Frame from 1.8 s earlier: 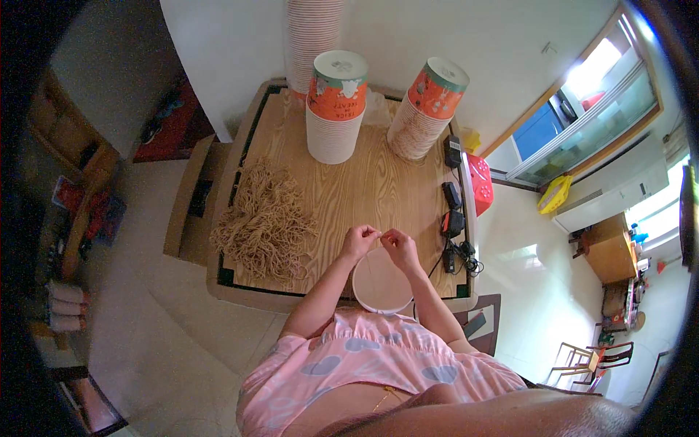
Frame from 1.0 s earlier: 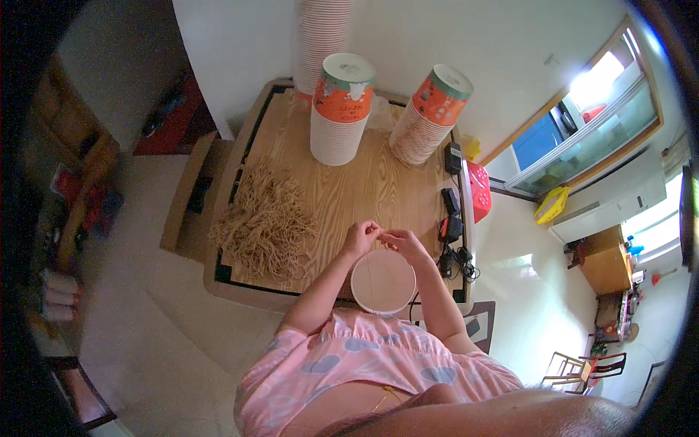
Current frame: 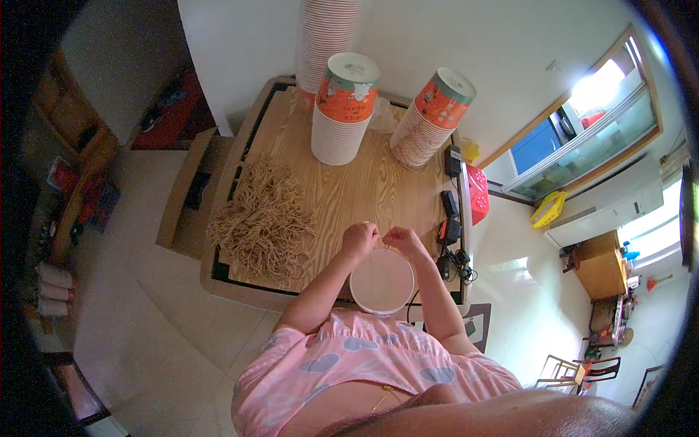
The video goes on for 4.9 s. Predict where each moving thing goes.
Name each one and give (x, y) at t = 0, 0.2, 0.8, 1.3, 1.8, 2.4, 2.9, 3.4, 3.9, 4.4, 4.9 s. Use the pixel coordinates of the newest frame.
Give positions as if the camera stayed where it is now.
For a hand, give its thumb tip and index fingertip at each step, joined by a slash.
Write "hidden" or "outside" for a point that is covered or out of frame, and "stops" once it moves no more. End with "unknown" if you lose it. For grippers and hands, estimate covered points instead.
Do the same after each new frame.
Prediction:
left hand: (378, 235)/(374, 235) (374, 236)/(369, 236) (381, 245)/(380, 243) (378, 235)/(376, 238) (378, 245)/(377, 247) (381, 246)/(379, 249) (379, 243)/(376, 244) (385, 256)/(386, 254) (382, 259)/(381, 256) stops
right hand: (384, 240)/(386, 241) (387, 244)/(387, 246) (388, 244)/(386, 248) (387, 250)/(389, 248) (392, 260)/(395, 255) (390, 253)/(392, 251) (390, 253)/(392, 254) (396, 265)/(398, 259) (391, 267)/(392, 263) stops

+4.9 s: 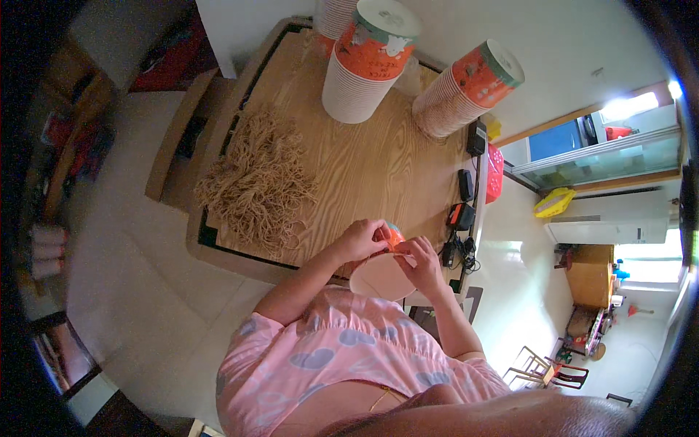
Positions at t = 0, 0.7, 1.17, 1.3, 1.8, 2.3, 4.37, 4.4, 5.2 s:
orange paper bucket with twine handle: (383, 268) (384, 266) (385, 257) (378, 242) (384, 227) (383, 247) (391, 247) (391, 247) (400, 241)
left hand: (387, 245)/(384, 241) (383, 237)/(383, 234) (400, 224)/(402, 212) (408, 232)/(414, 213) (361, 214)/(349, 196) (355, 230)/(358, 218) (364, 238)/(384, 222) (363, 238)/(383, 221) (372, 231)/(382, 208)
right hand: (399, 257)/(401, 251) (399, 256)/(400, 250) (412, 242)/(418, 228) (412, 233)/(420, 218) (406, 218)/(398, 216) (402, 241)/(392, 236) (433, 231)/(436, 216) (434, 233)/(438, 216) (440, 244)/(443, 221)

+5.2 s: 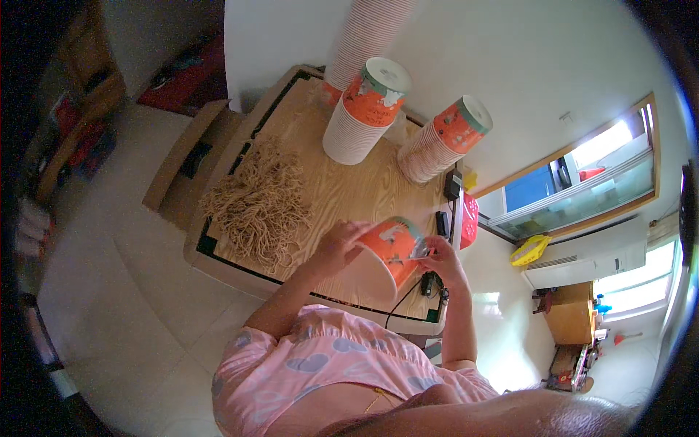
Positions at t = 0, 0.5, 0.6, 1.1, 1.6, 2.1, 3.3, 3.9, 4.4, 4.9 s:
orange paper bucket with twine handle: (384, 257) (445, 192) (457, 181) (516, 130) (471, 174) (475, 190) (456, 195) (445, 194) (434, 193) (425, 190)
left hand: (361, 246)/(370, 225) (339, 240)/(339, 225) (342, 238)/(341, 222) (346, 243)/(342, 227) (460, 200)/(457, 199) (469, 224)/(465, 221) (451, 208)/(448, 206) (418, 186)/(418, 197) (387, 175)/(394, 174) (389, 177)/(396, 175)
right hand: (418, 262)/(421, 243) (474, 209)/(485, 193) (487, 197)/(498, 181) (539, 158)/(550, 142) (487, 203)/(505, 188) (481, 220)/(487, 216) (458, 224)/(464, 217) (460, 228)/(463, 216) (473, 219)/(480, 208) (444, 243)/(455, 231)

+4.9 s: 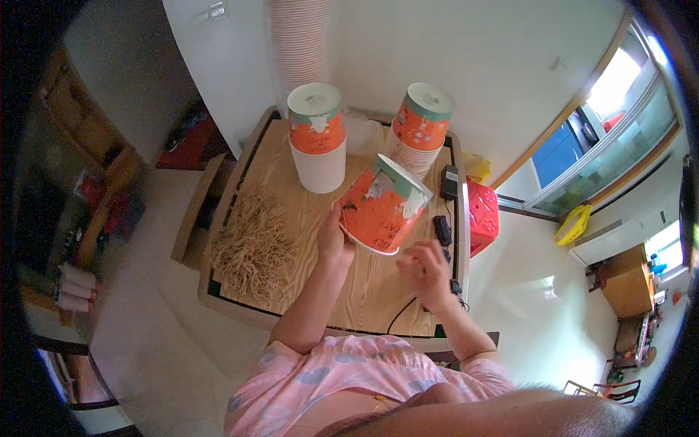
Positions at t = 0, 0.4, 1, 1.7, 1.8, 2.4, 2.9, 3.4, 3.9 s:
orange paper bucket with twine handle: (382, 206) (373, 199) (375, 217) (376, 216) (383, 211) (461, 97) (439, 93) (429, 105) (426, 110)
left hand: (336, 204)/(348, 199) (329, 206)/(342, 196) (325, 219)/(340, 210) (360, 231)/(349, 212) (364, 231)/(355, 215) (343, 255)/(333, 240) stops
right hand: (401, 265)/(408, 250) (360, 263)/(362, 252) (416, 245)/(420, 230) (426, 224)/(428, 210) (435, 225)/(437, 214) (507, 106)/(508, 98) (478, 96)/(476, 87) (466, 108)/(463, 99) (464, 112)/(459, 103)

